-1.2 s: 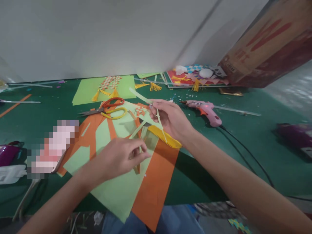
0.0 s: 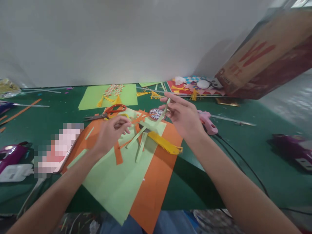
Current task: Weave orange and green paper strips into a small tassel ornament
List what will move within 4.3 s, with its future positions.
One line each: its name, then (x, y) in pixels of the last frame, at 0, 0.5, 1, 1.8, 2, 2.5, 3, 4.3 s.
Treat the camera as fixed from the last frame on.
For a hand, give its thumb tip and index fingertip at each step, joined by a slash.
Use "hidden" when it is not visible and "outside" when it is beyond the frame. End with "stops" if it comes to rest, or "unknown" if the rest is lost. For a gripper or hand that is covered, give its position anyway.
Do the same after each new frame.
thin orange paper strip: (134, 122) (131, 126) (132, 125) (134, 125) (133, 126) (133, 125) (134, 128) (132, 130)
light green paper strip: (165, 110) (158, 116) (154, 125) (148, 130) (143, 134) (144, 129) (139, 131) (134, 137)
left hand: (132, 123)/(131, 125) (129, 129)/(130, 129) (129, 129)/(129, 128) (128, 128)/(129, 129) (129, 129)/(130, 130) (128, 128)/(129, 131) (129, 128)/(130, 131) (136, 132)/(130, 128)
right hand: (169, 104)/(165, 95) (161, 105)/(161, 101) (154, 111)/(155, 112) (143, 122)/(145, 125) (140, 122)/(143, 126) (144, 120)/(145, 124) (143, 120)/(145, 123) (135, 129)/(132, 129)

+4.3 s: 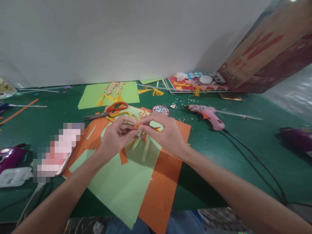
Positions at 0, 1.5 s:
right hand: (140, 125)/(137, 126) (142, 128)/(141, 135)

